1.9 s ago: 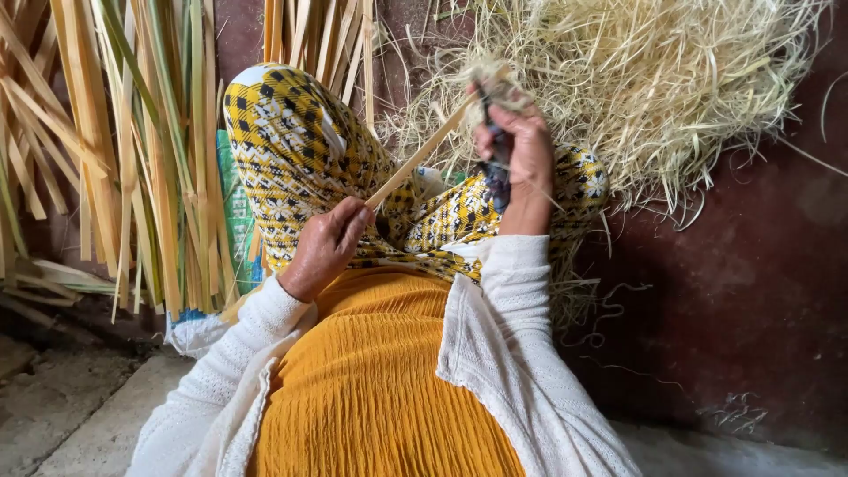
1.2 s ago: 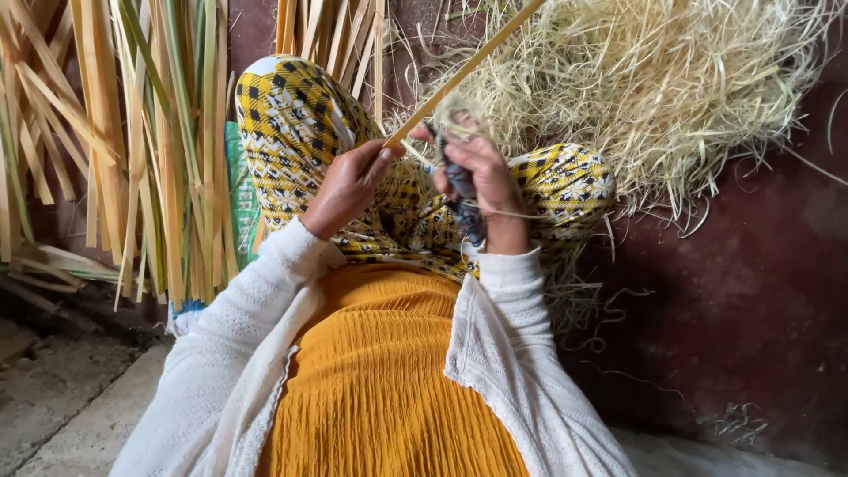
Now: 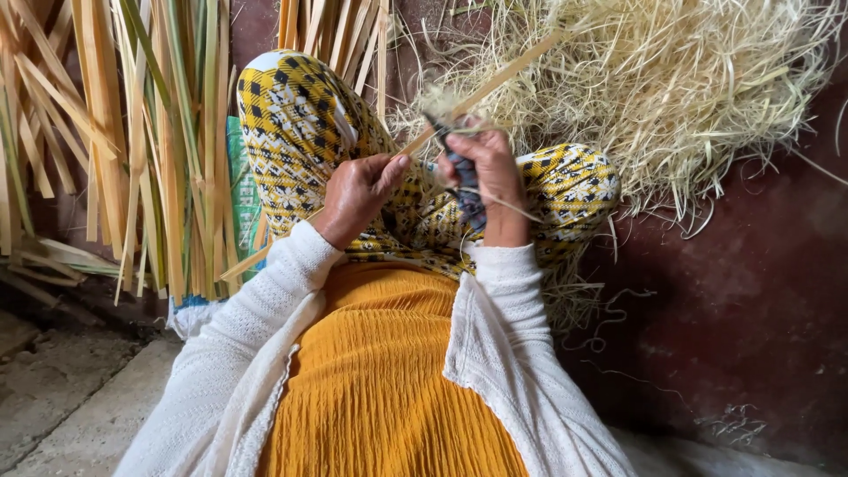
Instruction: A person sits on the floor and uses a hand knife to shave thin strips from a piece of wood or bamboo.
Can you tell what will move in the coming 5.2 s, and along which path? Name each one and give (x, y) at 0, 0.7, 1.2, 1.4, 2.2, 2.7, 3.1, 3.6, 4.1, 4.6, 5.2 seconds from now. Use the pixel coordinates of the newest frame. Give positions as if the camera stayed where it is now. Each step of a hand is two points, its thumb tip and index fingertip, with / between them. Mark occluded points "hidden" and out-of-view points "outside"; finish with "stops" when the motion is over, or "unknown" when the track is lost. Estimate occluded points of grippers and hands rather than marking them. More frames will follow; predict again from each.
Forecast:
thin bamboo strip: (411, 147) (382, 154) (420, 127) (421, 128) (407, 174) (389, 191) (381, 177) (409, 166) (397, 180) (381, 195) (409, 148)
knife with cloth-wrapped handle: (460, 170) (570, 148) (440, 188) (446, 185) (496, 155) (519, 149) (614, 152) (451, 195) (472, 182) (492, 167) (469, 186)
left hand: (404, 158)/(398, 183) (347, 187)/(360, 191) (401, 142)/(413, 150) (402, 147)/(412, 153) (387, 191)/(396, 193) (370, 205)/(379, 208) (357, 204)/(363, 210) (393, 181)/(398, 174) (381, 193)/(387, 188) (367, 211)/(373, 204) (389, 175)/(395, 169)
right hand: (447, 133)/(448, 130) (588, 97)/(599, 56) (427, 146)/(431, 169) (434, 155)/(433, 150) (496, 121)/(496, 116) (523, 107)/(520, 113) (649, 103)/(671, 63) (436, 160)/(438, 153) (459, 149)/(462, 150) (482, 127)/(491, 131) (447, 138)/(443, 154)

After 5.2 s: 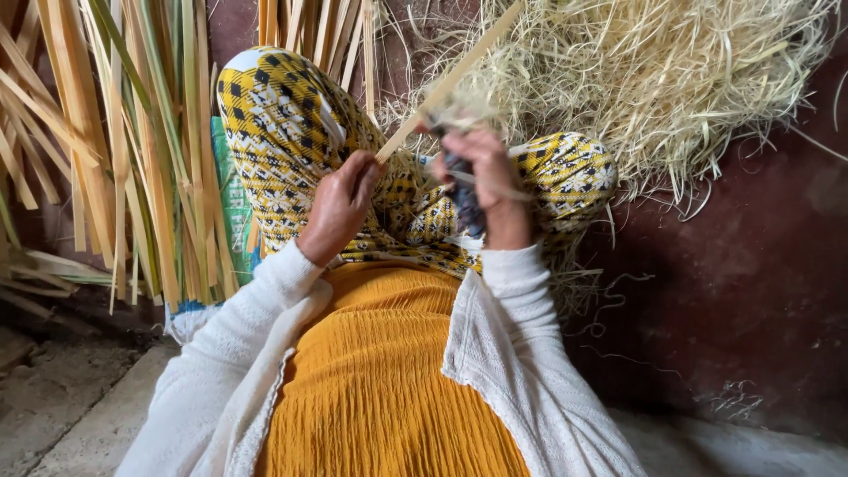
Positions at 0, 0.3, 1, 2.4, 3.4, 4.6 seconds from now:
thin bamboo strip: (396, 140) (411, 128) (388, 172) (414, 137) (396, 171) (316, 154)
knife with cloth-wrapped handle: (458, 176) (435, 184) (477, 144) (431, 195) (466, 164) (455, 165)
left hand: (376, 169)/(383, 163) (391, 157)/(397, 153) (373, 194)/(380, 187) (380, 162)/(397, 183) (362, 194)/(371, 215) (331, 125)/(335, 85)
right hand: (434, 129)/(431, 145) (418, 149)/(417, 152) (469, 108)/(476, 102) (407, 159)/(407, 183) (451, 126)/(457, 123) (448, 132)/(434, 94)

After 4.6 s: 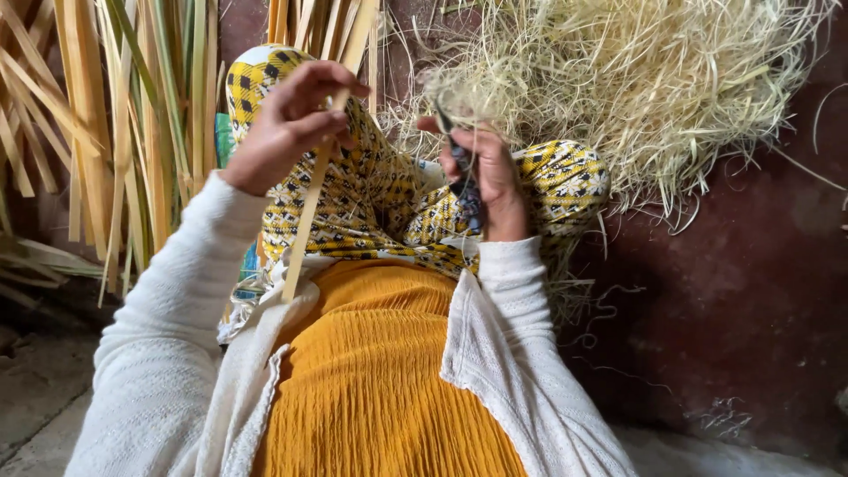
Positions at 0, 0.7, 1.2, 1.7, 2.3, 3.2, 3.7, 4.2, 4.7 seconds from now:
thin bamboo strip: (326, 146) (397, 116) (396, 131) (398, 135) (403, 130) (409, 122) (439, 135) (410, 133) (423, 129)
knife with cloth-wrapped handle: (460, 166) (430, 164) (419, 185) (423, 188) (425, 186) (430, 179) (514, 134) (462, 171) (430, 185)
left hand: (343, 119)/(349, 80) (387, 140)/(406, 138) (400, 151)/(407, 156) (401, 151)/(398, 170) (402, 146)/(397, 173) (408, 144)/(393, 178) (388, 178)/(374, 219) (401, 164)/(399, 169) (407, 155)/(413, 143)
right hand: (455, 132)/(442, 95) (424, 121)/(422, 143) (404, 155)/(408, 159) (403, 147)/(398, 129) (412, 153)/(409, 142) (418, 143)/(412, 147) (510, 83)/(507, 100) (450, 128)/(452, 149) (412, 149)/(413, 165)

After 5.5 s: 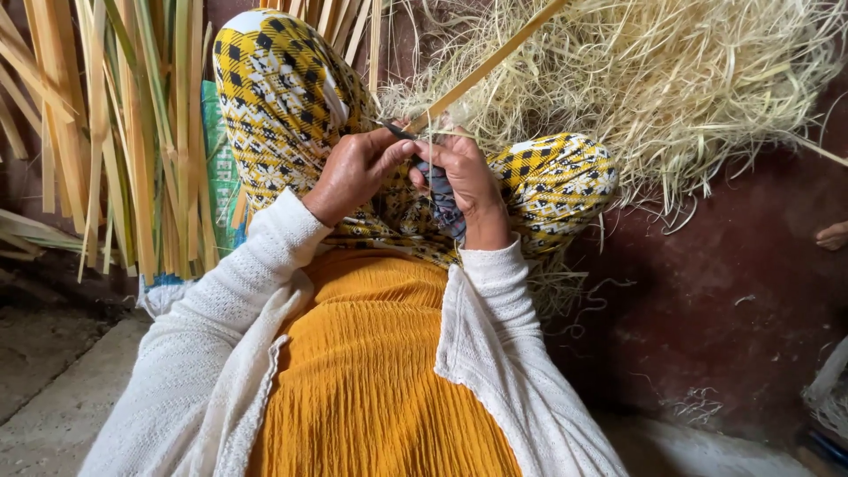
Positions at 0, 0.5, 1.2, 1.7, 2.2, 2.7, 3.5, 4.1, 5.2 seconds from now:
thin bamboo strip: (424, 119) (426, 120) (428, 132) (419, 151) (388, 120) (416, 107) (429, 110) (424, 110) (443, 121)
knife with cloth-wrapped handle: (433, 178) (434, 178) (466, 162) (533, 132) (561, 145) (434, 174) (437, 168) (437, 171) (516, 130)
left hand: (410, 140)/(414, 142) (408, 141)/(411, 148) (400, 157)/(380, 193) (351, 203)/(326, 233) (349, 157)/(351, 169) (412, 146)/(415, 129) (426, 134)/(412, 155) (425, 138)/(414, 152) (375, 179)/(387, 185)
right hand: (419, 141)/(420, 147) (418, 139)/(418, 147) (452, 116)/(460, 123) (535, 98)/(531, 92) (571, 99)/(579, 83) (427, 144)/(434, 128) (433, 135)/(431, 138) (430, 135)/(422, 143) (526, 97)/(525, 58)

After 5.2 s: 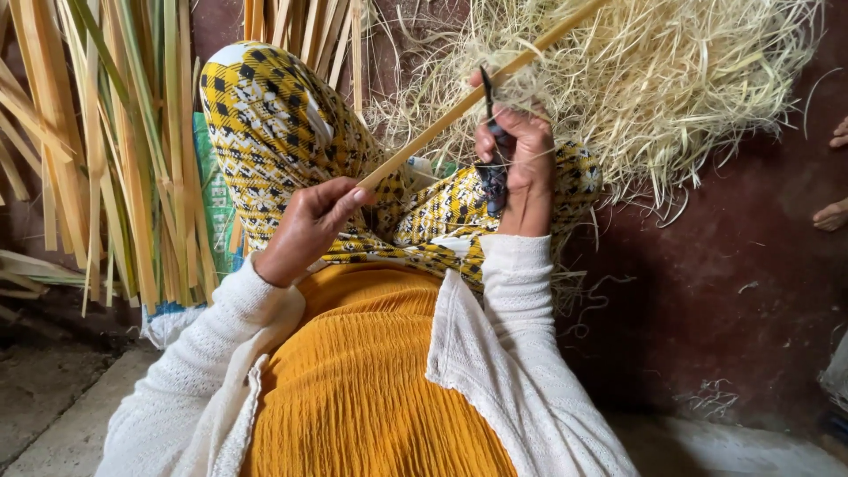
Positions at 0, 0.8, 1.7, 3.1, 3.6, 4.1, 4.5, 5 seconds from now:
thin bamboo strip: (424, 138) (357, 143) (403, 133) (400, 142) (400, 163) (356, 136) (398, 125) (403, 134)
knife with cloth-wrapped handle: (494, 140) (554, 134) (418, 192) (410, 199) (507, 137) (485, 167) (419, 185) (411, 195)
left hand: (363, 198)/(375, 202) (330, 195)/(338, 198) (384, 155)/(390, 142) (352, 183)/(362, 198) (337, 215)/(341, 230) (335, 172)/(354, 170) (378, 146)/(394, 149) (389, 161)/(400, 166)
right hand: (500, 109)/(496, 74) (568, 90)/(577, 91) (401, 153)/(414, 154) (390, 171)/(399, 191) (503, 91)/(502, 109) (481, 115)/(457, 114) (413, 153)/(399, 158) (399, 164)/(392, 165)

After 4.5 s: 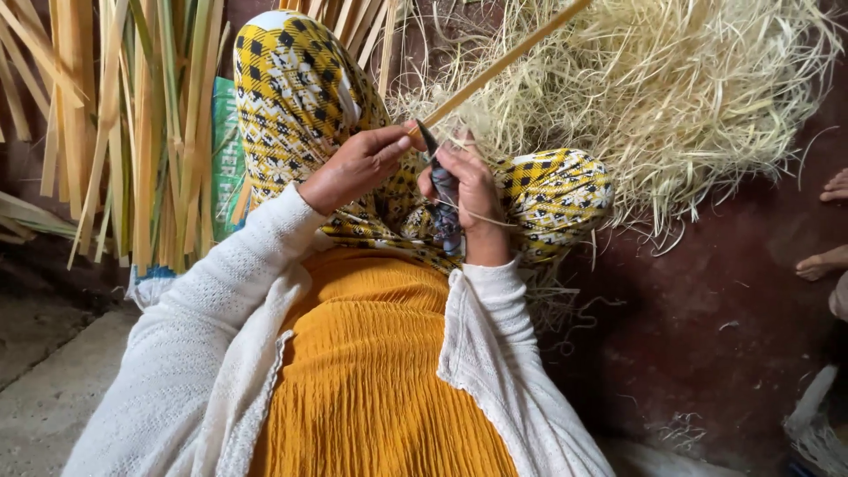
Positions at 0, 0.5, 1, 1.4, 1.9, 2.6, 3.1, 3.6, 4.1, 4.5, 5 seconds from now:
thin bamboo strip: (432, 119) (435, 129) (448, 126) (448, 124) (449, 125) (456, 122) (435, 145) (399, 146) (460, 129) (462, 138) (445, 154)
knife with cloth-wrapped handle: (441, 183) (433, 191) (438, 189) (434, 192) (436, 191) (449, 177) (505, 155) (647, 142) (439, 194) (449, 198) (480, 184)
left hand: (409, 137)/(423, 142) (418, 154)/(426, 161) (432, 151)/(409, 176) (424, 157)/(407, 170) (427, 153)/(413, 171) (414, 160)/(377, 193) (377, 193)/(339, 223) (332, 204)/(320, 225) (410, 155)/(412, 157) (415, 171)/(416, 171) (388, 192)/(383, 199)
right hand: (441, 149)/(425, 152) (426, 158)/(418, 158) (434, 159)/(427, 162) (428, 158)/(419, 165) (430, 159)/(430, 160) (451, 141)/(448, 147) (514, 98)/(501, 109) (705, 81)/(700, 87) (435, 158)/(441, 161) (442, 166)/(437, 153) (479, 156)/(478, 140)

